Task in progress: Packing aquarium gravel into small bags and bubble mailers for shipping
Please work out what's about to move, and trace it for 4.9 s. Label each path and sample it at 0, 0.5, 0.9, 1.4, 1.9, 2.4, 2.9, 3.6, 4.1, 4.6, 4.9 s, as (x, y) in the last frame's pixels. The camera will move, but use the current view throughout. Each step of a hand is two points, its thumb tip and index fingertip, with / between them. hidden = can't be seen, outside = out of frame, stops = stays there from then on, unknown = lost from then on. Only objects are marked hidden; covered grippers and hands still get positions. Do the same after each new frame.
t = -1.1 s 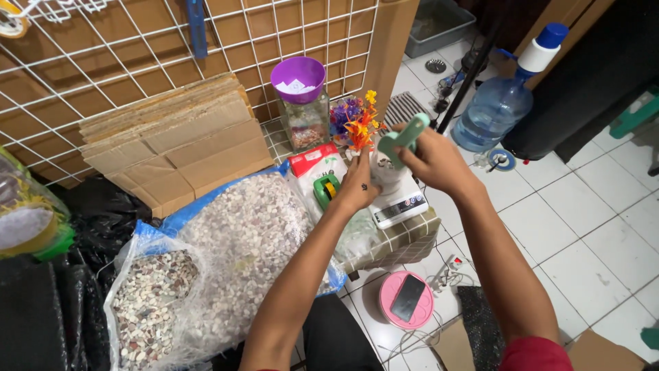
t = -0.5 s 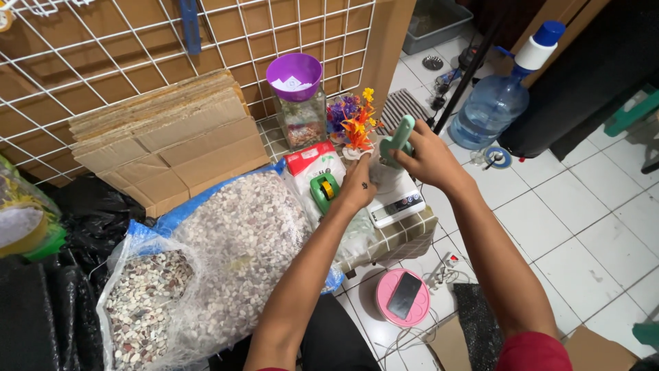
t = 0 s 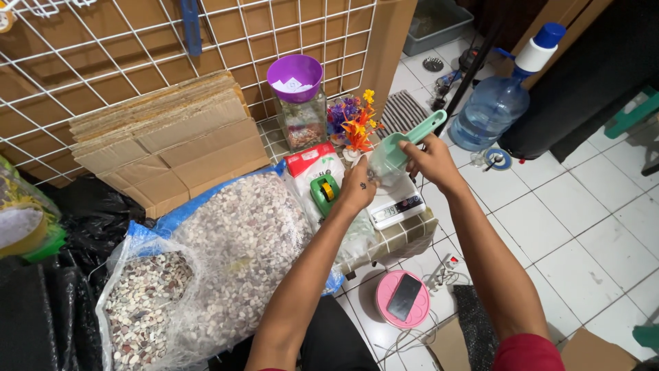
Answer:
mint green plastic scoop: (406, 142) (403, 148) (408, 146) (427, 143) (441, 138) stops
small clear plastic bag of gravel: (386, 171) (388, 175) (389, 173) (388, 168) (399, 167) stops
left hand: (378, 184)/(369, 160) (377, 184)/(368, 163) (376, 180)/(365, 164) (378, 171)/(367, 140) (379, 163)/(376, 135) (386, 159)/(401, 142) (382, 166)/(393, 147) (388, 167)/(405, 143) (384, 167)/(390, 150) (383, 169)/(393, 147) (385, 172)/(396, 148)
right hand: (400, 144)/(403, 148) (402, 146)/(407, 151) (412, 140)/(412, 149) (438, 137)/(433, 144) (454, 131)/(448, 137) stops

